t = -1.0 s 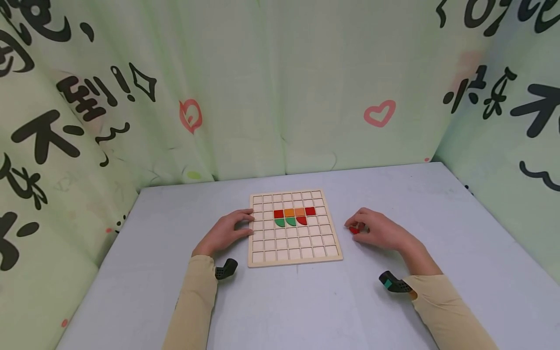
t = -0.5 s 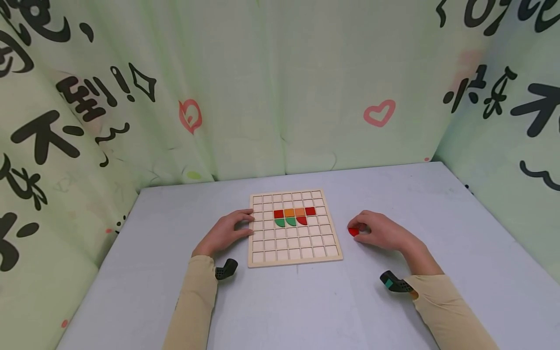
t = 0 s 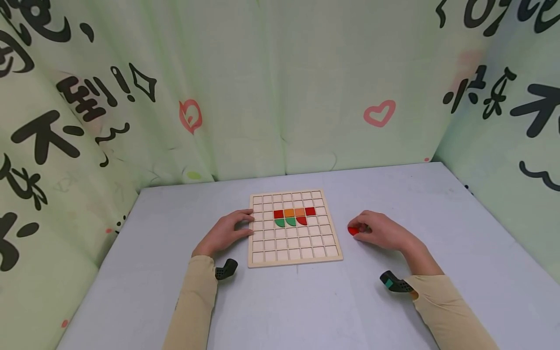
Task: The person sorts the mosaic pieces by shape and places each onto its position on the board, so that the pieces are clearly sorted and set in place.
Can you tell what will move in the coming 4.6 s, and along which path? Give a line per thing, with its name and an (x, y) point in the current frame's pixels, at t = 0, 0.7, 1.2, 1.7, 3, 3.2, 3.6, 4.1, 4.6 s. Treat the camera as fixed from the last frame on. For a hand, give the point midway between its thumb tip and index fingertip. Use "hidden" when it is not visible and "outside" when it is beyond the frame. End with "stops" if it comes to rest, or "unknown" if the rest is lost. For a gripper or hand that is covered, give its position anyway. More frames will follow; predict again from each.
red quarter-circle mosaic piece: (353, 230) (346, 224) (336, 220) (321, 220) (312, 220) stops
right hand: (358, 231) (350, 224) (341, 221) (327, 221) (318, 222) stops

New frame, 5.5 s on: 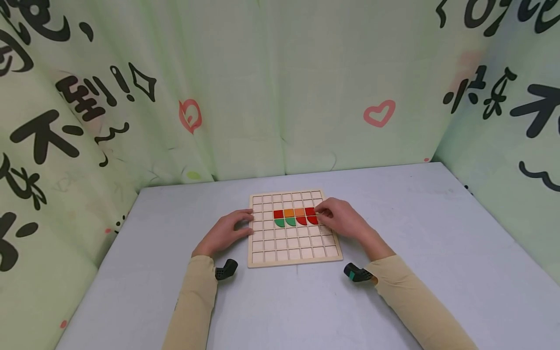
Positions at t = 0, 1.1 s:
right hand: (324, 213) (341, 186)

